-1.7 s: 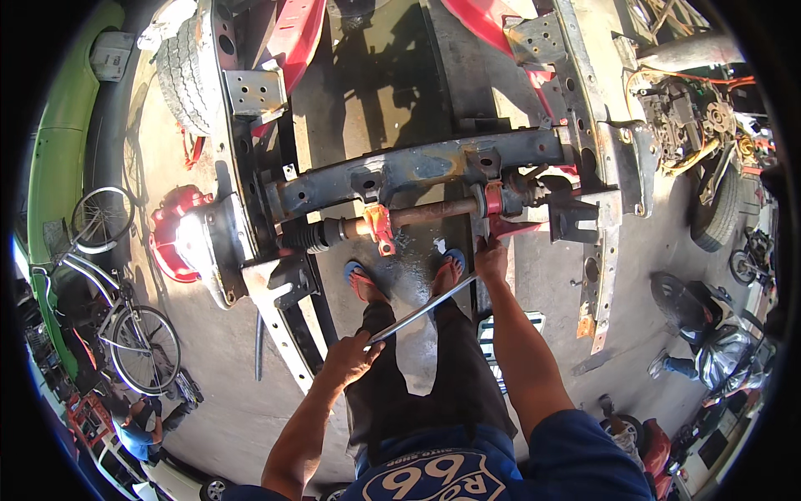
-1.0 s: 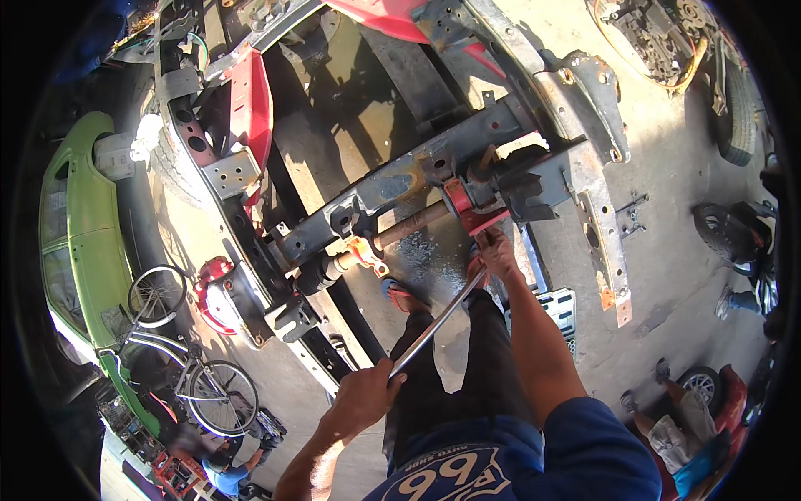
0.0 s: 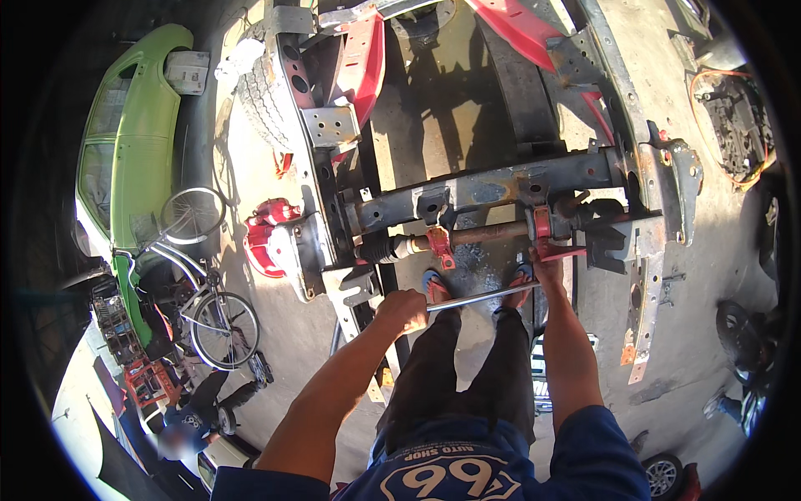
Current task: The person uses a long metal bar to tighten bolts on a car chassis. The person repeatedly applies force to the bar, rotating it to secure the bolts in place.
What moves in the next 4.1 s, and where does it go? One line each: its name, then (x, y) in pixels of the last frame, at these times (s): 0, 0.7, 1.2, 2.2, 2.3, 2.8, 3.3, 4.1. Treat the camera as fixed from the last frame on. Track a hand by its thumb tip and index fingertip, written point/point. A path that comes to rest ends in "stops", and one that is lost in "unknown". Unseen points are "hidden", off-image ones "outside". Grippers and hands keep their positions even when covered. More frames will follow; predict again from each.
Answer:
long chrome breaker bar with socket: (478, 297) (485, 294) (502, 287) (473, 319) (478, 322) (477, 305) (473, 301) (488, 296)
left hand: (421, 318)/(415, 314) (436, 301)/(434, 296) (466, 286)/(463, 282) (424, 348)/(407, 344) (432, 358)/(412, 355) (426, 344)/(413, 335) (421, 324)/(415, 316) (435, 303)/(438, 295)
right hand: (531, 247)/(535, 245) (540, 252)/(549, 248) (548, 255)/(556, 257) (537, 256)/(539, 246) (535, 253)/(536, 246) (519, 251)/(519, 248) (523, 250)/(524, 248) (545, 252)/(554, 255)

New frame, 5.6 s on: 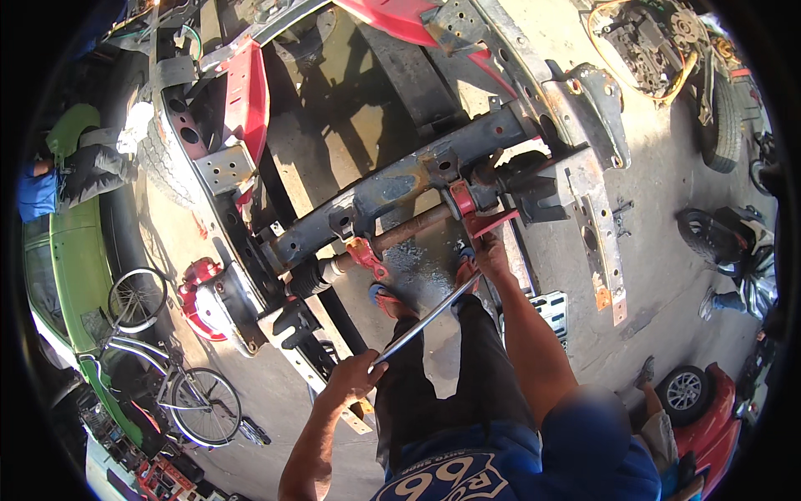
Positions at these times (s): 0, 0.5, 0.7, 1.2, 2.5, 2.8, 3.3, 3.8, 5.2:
long chrome breaker bar with socket: (427, 319) (423, 310) (418, 307) (429, 297) (435, 299) (432, 311) (430, 321) (445, 312) (435, 292)
left hand: (387, 365)/(375, 362) (396, 369)/(378, 361) (372, 349)/(362, 344) (375, 330)/(373, 326) (393, 334)/(385, 332) (391, 352)/(381, 349) (387, 375)/(373, 374) (421, 377)/(399, 372) (384, 317)/(383, 312)
right hand: (472, 236)/(471, 226) (456, 235)/(454, 236) (462, 237)/(462, 238) (473, 230)/(476, 225) (476, 232)/(486, 229) (474, 236)/(482, 232) (470, 236)/(470, 225) (463, 234)/(460, 231) (480, 232)/(488, 233)

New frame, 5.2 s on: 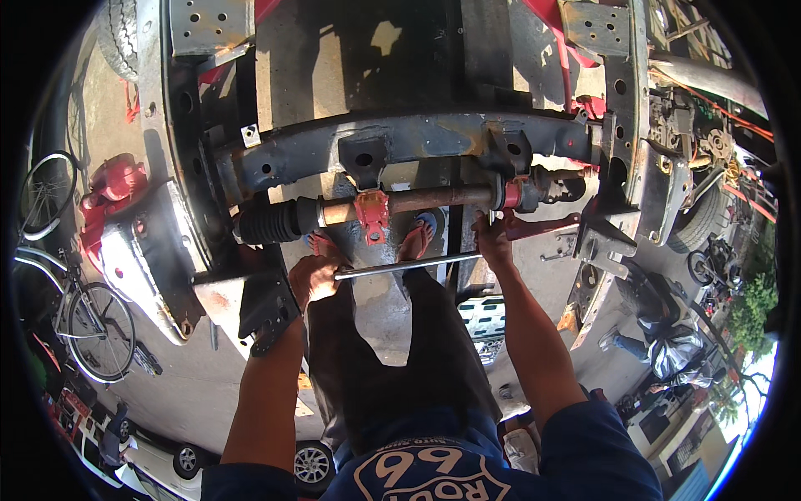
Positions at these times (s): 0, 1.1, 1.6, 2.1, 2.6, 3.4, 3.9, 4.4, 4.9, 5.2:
long chrome breaker bar with socket: (408, 264) (404, 279) (402, 285) (458, 308) (399, 273) (406, 267) (407, 264) (411, 261) (431, 252) (418, 249)
left hand: (338, 277)/(337, 270) (345, 316)/(332, 312) (337, 307)/(322, 301) (467, 399)/(429, 397) (337, 319)/(326, 315) (336, 291)/(336, 284) (334, 281)/(343, 266) (342, 271)/(342, 264) (373, 243)/(372, 233) (361, 256)/(353, 250)
right hand: (477, 216)/(481, 219) (476, 214)/(478, 223) (473, 231)/(480, 216) (470, 205)/(465, 216) (461, 204)/(462, 197) (470, 214)/(480, 206) (477, 217)/(486, 215) (484, 213)/(488, 229) (490, 219)/(496, 228) (480, 214)/(491, 214)

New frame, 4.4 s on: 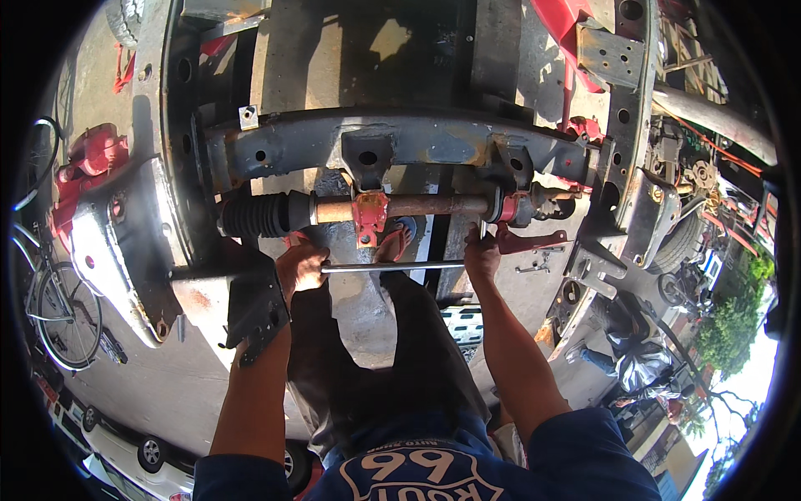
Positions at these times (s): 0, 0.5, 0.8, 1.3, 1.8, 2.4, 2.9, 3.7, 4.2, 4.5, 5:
long chrome breaker bar with socket: (393, 266) (413, 257) (401, 254) (383, 290) (421, 313) (375, 274) (387, 274) (398, 253) (391, 319) (417, 322) (451, 303)
left hand: (321, 270)/(321, 263) (353, 243)/(353, 233) (341, 256)/(333, 250) (323, 313)/(309, 308) (418, 402)/(393, 404) (308, 306)/(298, 297) (314, 290)/(309, 276) (337, 235)/(336, 231) (340, 365)/(318, 362) (396, 401)/(375, 399) (500, 403)/(486, 398)
right hand: (472, 222)/(473, 238) (477, 230)/(481, 238) (468, 224)/(478, 225) (451, 238)/(456, 238) (447, 219)/(447, 209) (441, 219)/(444, 215) (460, 224)/(465, 220) (473, 227)/(479, 227) (458, 243)/(461, 234) (453, 225)/(460, 210) (449, 220)/(443, 206)

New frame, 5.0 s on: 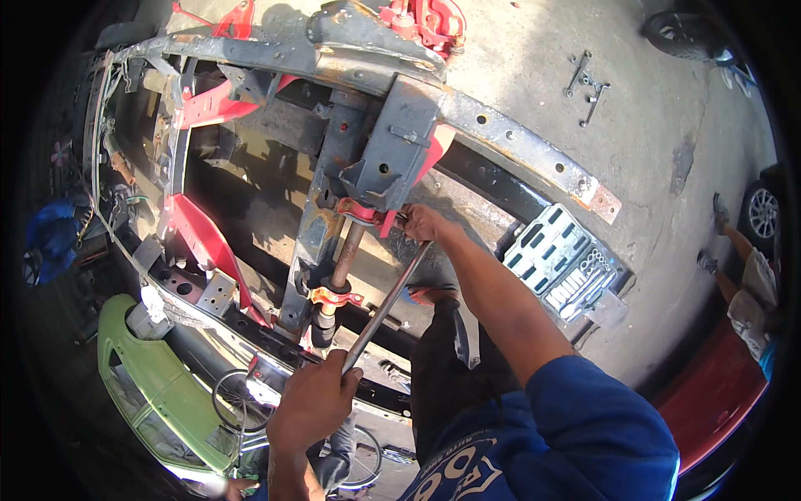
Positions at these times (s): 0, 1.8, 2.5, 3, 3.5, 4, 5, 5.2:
long chrome breaker bar with socket: (389, 301) (411, 283) (426, 282) (436, 272) (423, 271) (433, 248) (439, 281) (454, 287)
left hand: (356, 373)/(342, 372) (374, 343)/(380, 341) (391, 340)/(391, 336) (408, 312)/(404, 310) (409, 304)/(402, 300) (415, 265)/(412, 261) (442, 323)/(438, 325) (451, 324)/(447, 327)
right hand: (398, 227)/(394, 221) (411, 293)/(425, 285) (419, 281)/(423, 292) (421, 269)/(419, 272) (410, 207)/(425, 208) (407, 212)/(428, 206) (401, 208)/(417, 202) (426, 217)/(440, 209)

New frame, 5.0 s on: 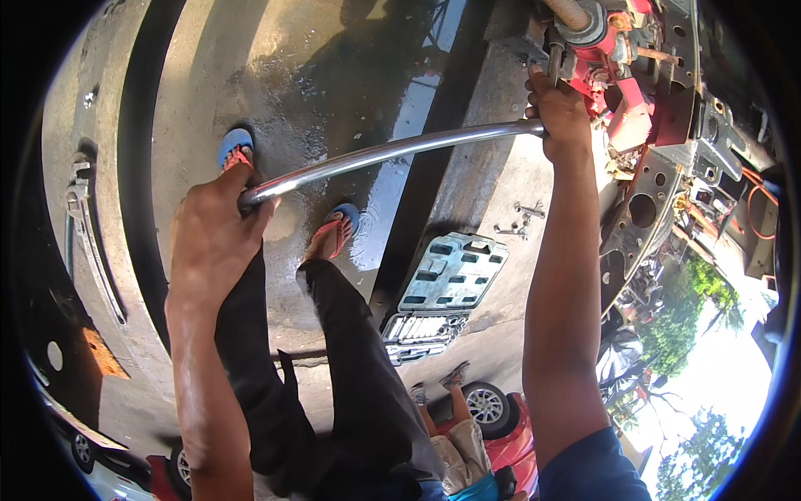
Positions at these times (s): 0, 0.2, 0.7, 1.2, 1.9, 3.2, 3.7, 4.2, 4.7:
long chrome breaker bar with socket: (393, 148) (378, 183) (413, 201) (571, 151) (411, 93) (381, 129) (375, 136) stops
left hand: (266, 201)/(254, 197) (269, 221)/(257, 216) (304, 270)/(294, 252) unknown
right hand: (530, 68)/(525, 89) (512, 105)/(513, 122) (559, 95)/(558, 90) (553, 76)/(540, 76) (504, 84)/(488, 104) (478, 110)/(486, 116) (467, 114)/(482, 123) (484, 110)/(489, 131) (519, 96)/(514, 124)

